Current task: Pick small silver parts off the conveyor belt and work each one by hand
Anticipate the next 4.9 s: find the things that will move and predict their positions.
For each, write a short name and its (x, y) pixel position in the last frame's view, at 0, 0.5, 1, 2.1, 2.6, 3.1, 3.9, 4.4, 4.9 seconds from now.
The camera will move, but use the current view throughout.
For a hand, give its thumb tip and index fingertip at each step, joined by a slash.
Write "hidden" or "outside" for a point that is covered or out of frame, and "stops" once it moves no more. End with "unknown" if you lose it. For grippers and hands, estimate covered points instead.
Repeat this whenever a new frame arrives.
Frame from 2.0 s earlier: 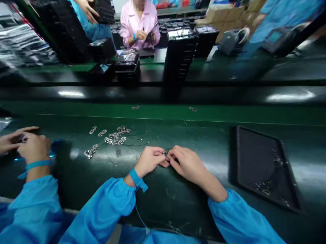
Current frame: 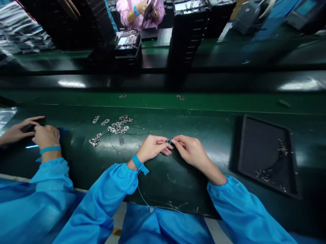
small silver part: (169, 142) (171, 141) hidden (172, 101) stops
small silver part: (180, 98) (180, 98) (180, 98) (164, 137) (176, 133) (179, 131) (176, 136) stops
left hand: (173, 144)/(173, 143) (173, 143)/(172, 142) (169, 139)/(169, 137) (168, 138)/(169, 137) (177, 135)/(175, 133) (177, 135)/(176, 135) (177, 137)/(176, 137) (177, 138)/(176, 139) (176, 138)/(176, 140)

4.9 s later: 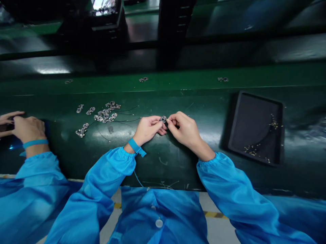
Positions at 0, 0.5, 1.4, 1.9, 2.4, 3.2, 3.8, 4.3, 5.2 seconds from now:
small silver part: (164, 119) (163, 120) (166, 120) (166, 87) (162, 73) stops
small silver part: (223, 79) (223, 79) (223, 79) (223, 79) (223, 79) (184, 120) (187, 119) (165, 123) (159, 127)
left hand: (166, 123)/(166, 124) (166, 123)/(166, 124) (167, 123)/(168, 126) (163, 125)/(164, 119) (163, 125)/(165, 122) (162, 116)/(165, 116) (165, 121)/(164, 113) (167, 125)/(166, 123) (166, 128)/(168, 123)
right hand: (170, 121)/(169, 123) (170, 121)/(169, 123) (169, 120)/(168, 123) (174, 83)/(173, 88) (198, 85)/(203, 84) (172, 124)/(171, 125) (174, 123)/(172, 124) (172, 124)/(171, 125) (169, 128)/(168, 128)

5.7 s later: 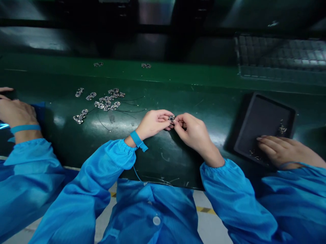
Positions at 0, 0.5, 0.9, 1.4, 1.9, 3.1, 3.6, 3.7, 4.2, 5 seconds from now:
small silver part: (172, 119) (172, 119) (172, 120) (171, 119) (172, 119) (174, 121) (173, 120) (175, 113) (169, 99) (157, 73)
left hand: (172, 123)/(174, 118) (173, 123)/(174, 118) (172, 125)/(174, 119) (173, 124)/(173, 119) (175, 123)/(173, 119) (174, 127)/(176, 122) (175, 125)/(176, 118) (170, 124)/(172, 111) (169, 125)/(174, 124) (167, 123)/(172, 123)
right hand: (176, 123)/(176, 123) (176, 123)/(175, 123) (176, 124)/(175, 124) (176, 125)/(174, 124) (178, 123)/(176, 122) (177, 122)/(175, 122) (177, 121)/(177, 123) (182, 111)/(182, 113) (157, 82)/(159, 78) (135, 90)/(135, 92)

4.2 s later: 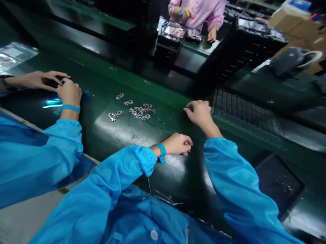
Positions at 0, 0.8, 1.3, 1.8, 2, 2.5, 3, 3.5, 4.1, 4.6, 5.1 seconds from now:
small silver part: (200, 128) (199, 107) stops
small silver part: hidden (160, 111) (216, 142) (221, 142) (220, 142) (218, 144) (215, 145) (216, 145) (214, 144) (215, 147) (216, 147)
left hand: (188, 148)/(193, 148) (187, 145)/(192, 148) (198, 140)/(201, 133) (201, 144)/(196, 137) (198, 143)/(195, 139) (197, 144)/(195, 141) (196, 146)/(195, 143) (194, 146)/(196, 144) stops
right hand: (186, 110)/(188, 108) (170, 110)/(170, 112) (202, 140)/(201, 144) (200, 143)/(198, 144) stops

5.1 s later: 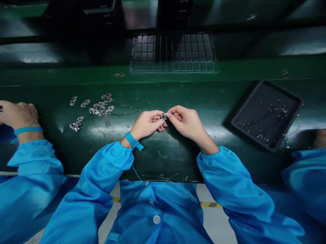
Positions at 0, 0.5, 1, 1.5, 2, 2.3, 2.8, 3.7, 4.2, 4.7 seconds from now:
small silver part: (164, 117) (146, 113) (101, 76) (60, 77) stops
small silver part: (285, 73) (285, 73) (285, 73) (285, 73) (285, 73) (285, 73) (243, 65) hidden (143, 116) (165, 111)
left hand: (165, 121)/(168, 119) (164, 119)/(163, 109) (159, 120)/(162, 120) (160, 119)/(165, 116) (161, 118)/(165, 116) (161, 117)/(164, 114) (161, 117)/(165, 116) (160, 110)/(161, 107) (163, 112)/(163, 109) (166, 117)/(165, 112)
right hand: (169, 115)/(168, 117) (170, 107)/(172, 110) (119, 73)/(123, 78) (155, 70)/(155, 77) (203, 75)/(201, 77) (217, 69)/(216, 70) (240, 67)/(246, 68) (186, 81)/(191, 79) (163, 114)/(165, 108) (167, 115)/(168, 118)

